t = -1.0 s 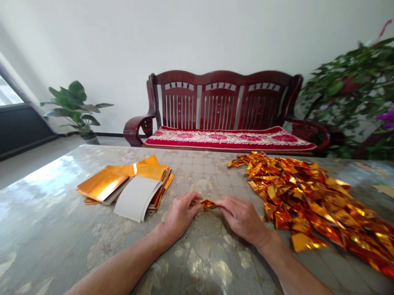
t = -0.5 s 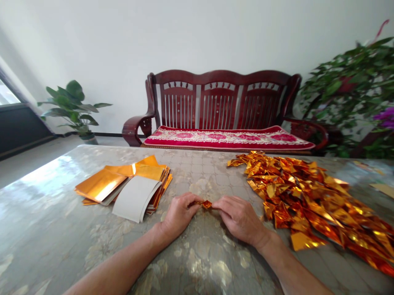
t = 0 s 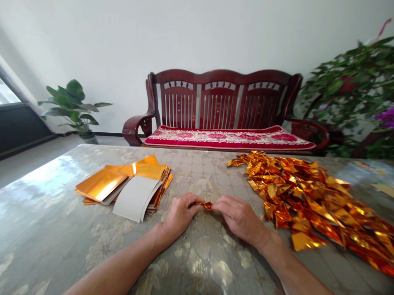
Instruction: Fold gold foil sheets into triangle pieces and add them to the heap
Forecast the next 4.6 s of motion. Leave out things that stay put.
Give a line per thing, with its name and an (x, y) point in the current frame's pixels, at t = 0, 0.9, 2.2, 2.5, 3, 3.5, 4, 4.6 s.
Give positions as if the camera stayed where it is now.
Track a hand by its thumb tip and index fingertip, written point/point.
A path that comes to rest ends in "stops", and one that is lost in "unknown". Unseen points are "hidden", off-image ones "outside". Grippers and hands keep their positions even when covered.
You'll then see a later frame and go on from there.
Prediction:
left hand: (201, 206)/(206, 205) (204, 206)/(206, 210) (206, 212)/(203, 219) (203, 216)/(204, 219) (202, 218)/(205, 222) (204, 209)/(204, 214) (202, 214)/(203, 218) (200, 201)/(204, 203)
right hand: (223, 209)/(212, 210) (217, 206)/(210, 202) (214, 211)/(209, 215) (213, 213)/(210, 221) (214, 214)/(210, 221) (214, 209)/(206, 203) (212, 211)/(203, 208) (223, 201)/(216, 191)

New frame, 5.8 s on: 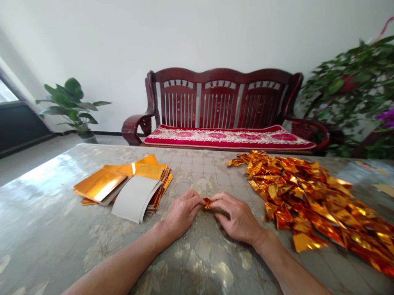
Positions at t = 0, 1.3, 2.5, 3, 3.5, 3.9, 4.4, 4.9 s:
left hand: (202, 204)/(207, 206) (201, 206)/(206, 208) (210, 203)/(205, 199) (209, 206)/(208, 203) (209, 206)/(209, 207) (207, 204)/(208, 208) stops
right hand: (219, 211)/(209, 207) (220, 207)/(216, 210) (218, 204)/(212, 205) (213, 206)/(208, 206) stops

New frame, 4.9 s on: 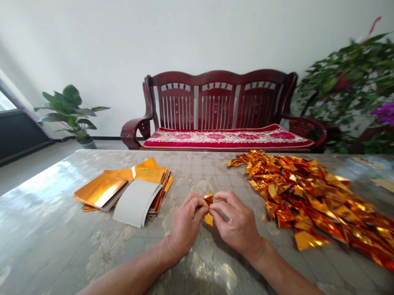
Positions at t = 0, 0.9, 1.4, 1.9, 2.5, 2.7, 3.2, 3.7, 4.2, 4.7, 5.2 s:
folded gold foil piece: (209, 209) (206, 213) (202, 214) (203, 212) (211, 212) stops
right hand: (215, 207)/(211, 209) (217, 210)/(209, 208) (220, 211)/(206, 211) (216, 211)/(209, 211) (220, 210)/(215, 211) (219, 217)/(214, 217) (218, 215)/(212, 216) (214, 215)/(209, 218) (216, 212)/(210, 212) stops

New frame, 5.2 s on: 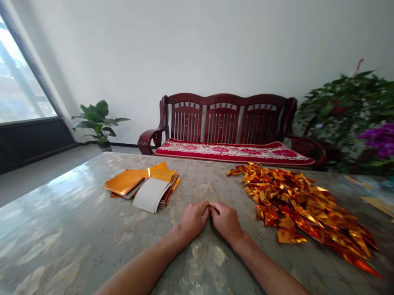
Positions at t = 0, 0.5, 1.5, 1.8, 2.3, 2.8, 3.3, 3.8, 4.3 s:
left hand: (206, 207)/(208, 213) (207, 210)/(209, 214) (207, 210)/(209, 214) (207, 212)/(209, 215) (203, 201)/(205, 205) (202, 201)/(205, 202) (201, 203)/(209, 201) (202, 201)/(207, 204) (200, 200)/(206, 202)
right hand: (213, 207)/(207, 207) (213, 208)/(208, 209) (214, 208)/(207, 209) (214, 208)/(206, 210) (216, 199)/(210, 195) (220, 204)/(211, 200) (218, 202)/(212, 204) stops

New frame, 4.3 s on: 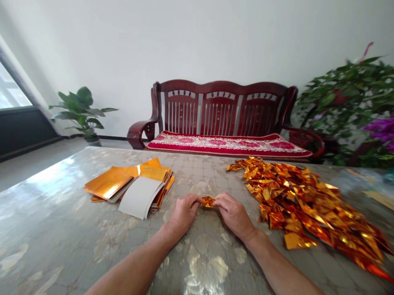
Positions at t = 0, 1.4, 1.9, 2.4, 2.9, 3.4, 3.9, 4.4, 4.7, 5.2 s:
folded gold foil piece: (208, 202) (207, 199) (227, 183) (285, 176) (329, 189) hidden hidden hidden hidden hidden
left hand: (198, 202)/(204, 204) (197, 195)/(196, 188) (193, 195)/(193, 186) (194, 197)/(195, 191) (193, 197)/(196, 193) (193, 198)/(198, 194) (193, 198)/(199, 194) (194, 198)/(202, 195) (181, 186)/(187, 179) (150, 189)/(154, 181)
right hand: (219, 203)/(212, 206) (221, 201)/(212, 195) (242, 189)/(237, 186) (296, 178)/(293, 175) (339, 194)/(337, 186) (247, 195)/(234, 192) (223, 202)/(216, 205) stops

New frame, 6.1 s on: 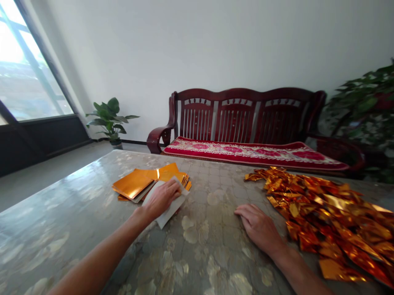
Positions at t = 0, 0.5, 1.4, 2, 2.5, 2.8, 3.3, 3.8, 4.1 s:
gold foil sheet with white back: (167, 203) (215, 229) (225, 206) (226, 206) (226, 207) (225, 207) (225, 206) (225, 207) (226, 203)
left hand: (181, 192)/(180, 196) (225, 231)/(224, 233) (219, 220)/(223, 222) (218, 214)/(216, 223) (215, 216)/(212, 219) (215, 215)/(211, 218) (215, 215)/(209, 219) (215, 215)/(210, 219) (215, 211)/(210, 214)
right hand: (244, 214)/(234, 213) (237, 224)/(224, 217) (236, 222)/(237, 225) (238, 217)/(235, 222) (239, 217)/(240, 224) (240, 220)/(243, 225) (240, 220)/(243, 226) (239, 220)/(243, 225) (240, 217)/(243, 222)

